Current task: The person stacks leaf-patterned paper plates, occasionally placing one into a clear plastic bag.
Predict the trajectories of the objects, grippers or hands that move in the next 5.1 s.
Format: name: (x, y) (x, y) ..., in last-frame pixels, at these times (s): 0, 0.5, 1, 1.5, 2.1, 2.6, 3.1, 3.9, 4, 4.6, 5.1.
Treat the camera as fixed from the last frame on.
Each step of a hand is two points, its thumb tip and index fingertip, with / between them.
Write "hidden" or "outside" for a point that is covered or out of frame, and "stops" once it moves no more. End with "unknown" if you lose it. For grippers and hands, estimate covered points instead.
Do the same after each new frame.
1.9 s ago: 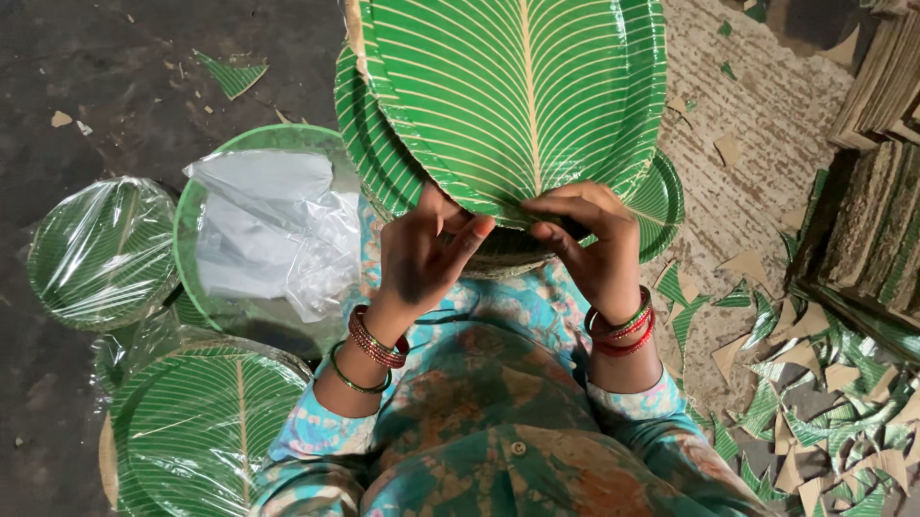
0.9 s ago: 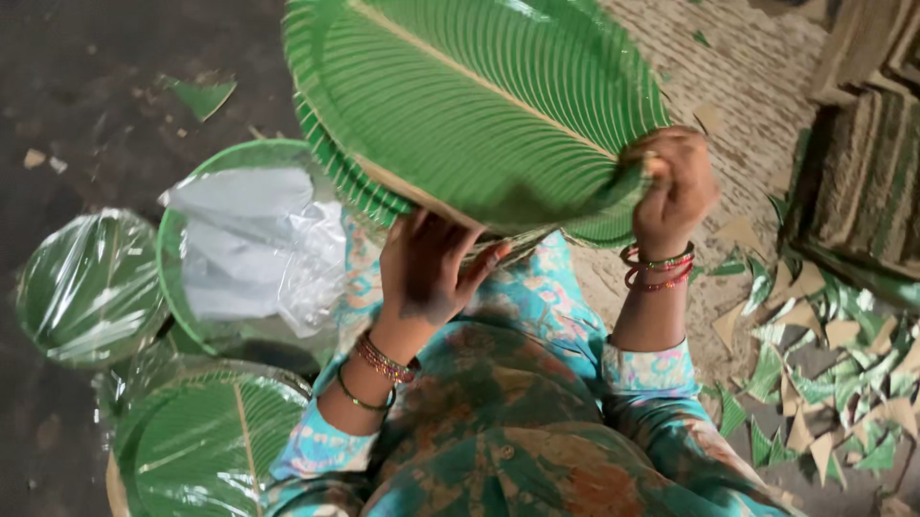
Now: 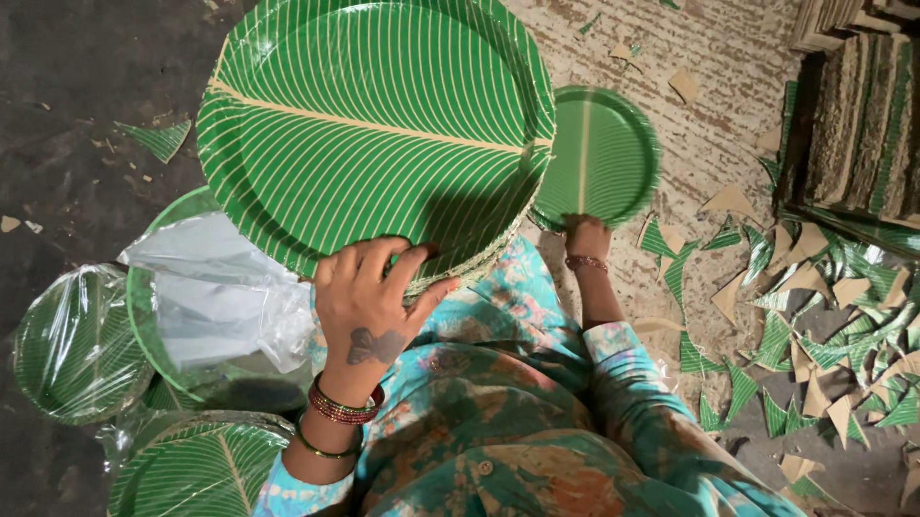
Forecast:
stack of green leaf-patterned paper plates: (377, 126) (393, 125) (382, 154) (363, 113) (328, 128) (345, 142) (377, 131) (380, 133) (378, 131) (369, 125) (322, 125)
green leaf-patterned paper plate: (377, 121) (389, 121) (373, 157) (356, 108) (311, 127) (337, 137) (363, 129) (364, 127) (362, 126) (352, 120) (300, 121)
left hand: (452, 280)/(421, 252) (447, 283)/(438, 240) (433, 299)/(430, 264) (432, 281)/(431, 246) (416, 285)/(404, 249) (415, 290)/(409, 250) (437, 278)/(435, 238) (435, 271)/(433, 240) (433, 269)/(431, 238) (427, 265)/(424, 231) (387, 268)/(362, 244)
right hand: (576, 215)/(574, 212) (551, 157)/(564, 107) (530, 195)/(564, 129) (480, 207)/(472, 218) (448, 217)/(450, 223) (456, 390)/(462, 362) (373, 435)/(386, 394) (409, 482)/(412, 432) (408, 478)/(408, 426) (380, 419)/(366, 348) (420, 269)/(403, 237)

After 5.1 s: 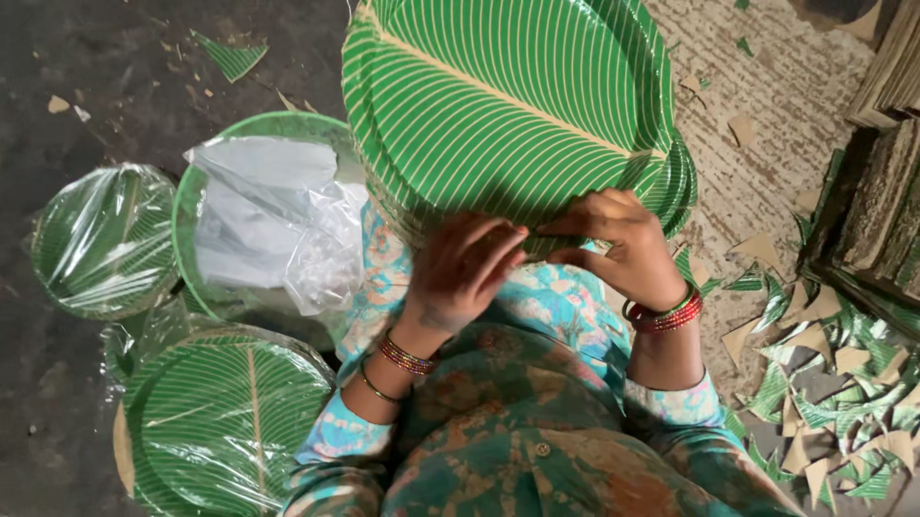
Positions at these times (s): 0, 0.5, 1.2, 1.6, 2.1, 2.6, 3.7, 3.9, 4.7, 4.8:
stack of green leaf-patterned paper plates: (507, 106) (506, 102) (490, 93) (467, 76) (488, 59) (484, 69) (482, 79) (483, 82) (493, 80) (493, 79)
green leaf-patterned paper plate: (507, 98) (505, 88) (542, 72) (723, 124) (630, 170) (635, 179) (657, 164) stops
green leaf-patterned paper plate: hidden hidden (451, 113) (468, 70) (489, 56) (484, 67) (482, 70) (482, 73) (493, 68) (493, 68)
left hand: (522, 254)/(520, 226) (495, 255)/(500, 240) (498, 243)/(521, 215) (499, 241)/(474, 198) (535, 236)/(502, 208) (550, 237)/(516, 210) (527, 217)/(493, 213) (525, 210)/(488, 213) (504, 213)/(508, 199) (508, 217)/(510, 202)
right hand: (554, 263)/(548, 229) (549, 205)/(547, 205) (613, 171)/(608, 201) (822, 188)/(794, 198) (591, 211)/(588, 204) (574, 213)/(569, 210) (544, 219)/(530, 195) (548, 198)/(534, 193) (543, 162)/(546, 160) (545, 163)/(546, 163)

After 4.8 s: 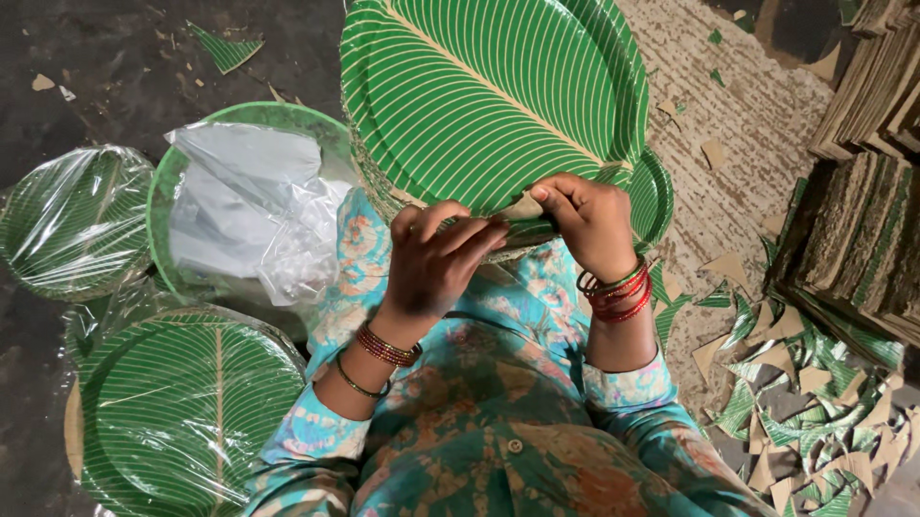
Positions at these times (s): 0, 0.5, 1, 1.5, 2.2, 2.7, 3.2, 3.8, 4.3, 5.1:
stack of green leaf-patterned paper plates: (493, 103) (488, 104) (486, 106) (485, 104) (502, 109) (495, 102) (454, 103) (447, 105) (466, 90) (467, 80)
green leaf-patterned paper plate: (493, 92) (484, 94) (471, 99) (477, 98) (815, 103) (750, 105) (609, 105) (556, 125) (787, 159) (655, 161)
green leaf-patterned paper plate: hidden hidden hidden hidden (504, 101) (497, 97) (433, 99) (405, 102) (468, 86) (468, 77)
left hand: (498, 240)/(501, 226) (500, 229)/(508, 202) (492, 224)/(503, 213) (491, 226)/(498, 214) (517, 257)/(506, 220) (530, 251)/(512, 193) (510, 231)/(480, 225) (490, 220)/(467, 236) (496, 254)/(477, 221) (508, 261)/(475, 233)
right hand: (537, 190)/(537, 189) (534, 194)/(533, 192) (533, 212)/(527, 208) (514, 226)/(517, 209) (850, 236)/(817, 192) (700, 230)/(675, 223) (541, 202)/(532, 211) (501, 214)/(500, 198) (711, 235)/(717, 223) (571, 268)/(581, 261)

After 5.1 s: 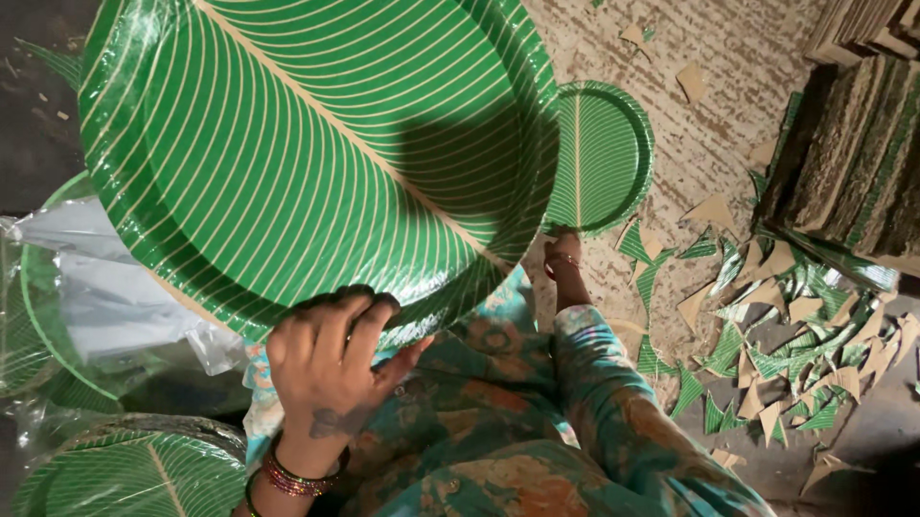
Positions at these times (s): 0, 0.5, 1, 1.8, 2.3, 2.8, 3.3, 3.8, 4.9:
stack of green leaf-patterned paper plates: (319, 122) (332, 101) (354, 176) (332, 189) (328, 189) (356, 162) (351, 151) (337, 146) (346, 170)
green leaf-patterned paper plate: (586, 158) (592, 117) stops
green leaf-patterned paper plate: (319, 118) (333, 95) (357, 164) (343, 166) (340, 166) (630, 93) (642, 177) (604, 187) (602, 247)
green leaf-patterned paper plate: hidden hidden hidden hidden hidden (360, 152) (352, 145) (337, 143) (352, 154)
left hand: (426, 332)/(382, 306) (427, 302)/(390, 274) (404, 348)/(380, 322) (405, 347)/(388, 344) (382, 320)/(390, 313) (432, 321)/(413, 286) (435, 320)/(405, 300) (427, 326)/(395, 302) (421, 305)/(398, 301)
right hand: (544, 232)/(554, 221) (539, 214)/(546, 199) (566, 223)/(570, 202) (464, 250)/(455, 244) (458, 310)/(444, 291) (752, 208)/(734, 209) (594, 215)/(589, 206) (553, 231)/(558, 218) (465, 317)/(446, 284)

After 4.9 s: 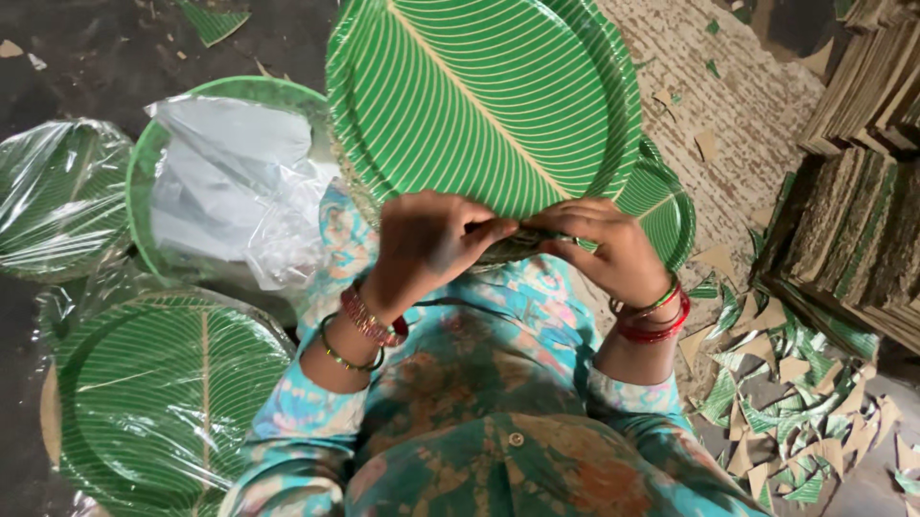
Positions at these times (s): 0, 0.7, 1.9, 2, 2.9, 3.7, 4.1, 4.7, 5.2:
stack of green leaf-patterned paper plates: (483, 101) (513, 124) (487, 82) (489, 80) (488, 102) (501, 97) (502, 85) stops
green leaf-patterned paper plate: (483, 95) (510, 114) (635, 223) (636, 225) (653, 210) (653, 210) hidden hidden hidden
green leaf-patterned paper plate: hidden hidden (518, 63) (519, 62) (491, 93) (769, 175) (657, 217) (651, 211) (690, 191)
left hand: (516, 224)/(489, 225) (532, 253)/(564, 237) (527, 261)/(508, 239) (529, 261)/(510, 239) (513, 222)/(510, 206) (513, 251)/(517, 228) (508, 245)/(508, 223) (510, 242)/(505, 225) (515, 235)/(508, 222)
right hand: (541, 252)/(532, 219) (611, 164)/(599, 168) (586, 261)/(587, 258) (581, 264)/(580, 256) (537, 219)/(529, 209) (853, 205)/(840, 206) (617, 251)/(609, 244) (594, 259)/(594, 247) (629, 180)/(630, 164)

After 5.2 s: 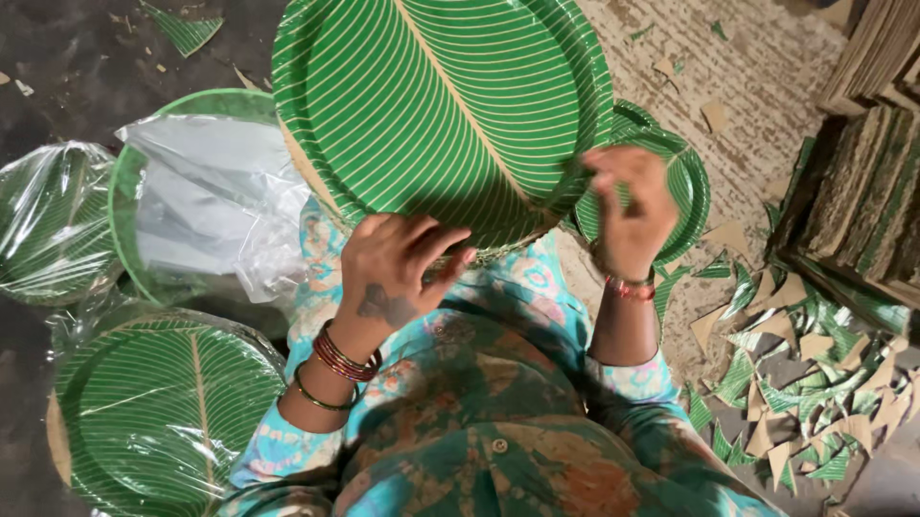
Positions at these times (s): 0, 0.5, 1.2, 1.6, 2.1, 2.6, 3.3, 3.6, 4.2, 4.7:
stack of green leaf-patterned paper plates: (443, 92) (467, 100) (455, 92) (451, 84) (448, 75) (444, 90) (433, 130) (437, 113) (441, 106) (443, 94)
green leaf-patterned paper plate: (443, 83) (452, 102) (731, 175) (646, 211) (656, 191) (621, 214) (621, 214) (621, 214) (621, 214) hidden
green leaf-patterned paper plate: hidden hidden (456, 87) (452, 79) (448, 71) (444, 82) (444, 106) (617, 80) (648, 222) (652, 217)
left hand: (465, 248)/(457, 235) (493, 224)/(492, 200) (466, 226)/(470, 228) (459, 228)/(465, 228) (456, 225)/(463, 229) (468, 244)/(471, 223) (482, 234)/(479, 211) (458, 242)/(486, 230) (475, 240)/(458, 237) (470, 228)/(455, 232)
right hand: (594, 179)/(595, 161) (522, 210)/(519, 208) (792, 219)/(782, 222) (601, 245)/(600, 244) (586, 250)/(602, 229) (633, 171)/(643, 160) (523, 209)/(524, 211) (704, 200)/(696, 187) (627, 222)/(630, 213) (603, 231)/(596, 220)

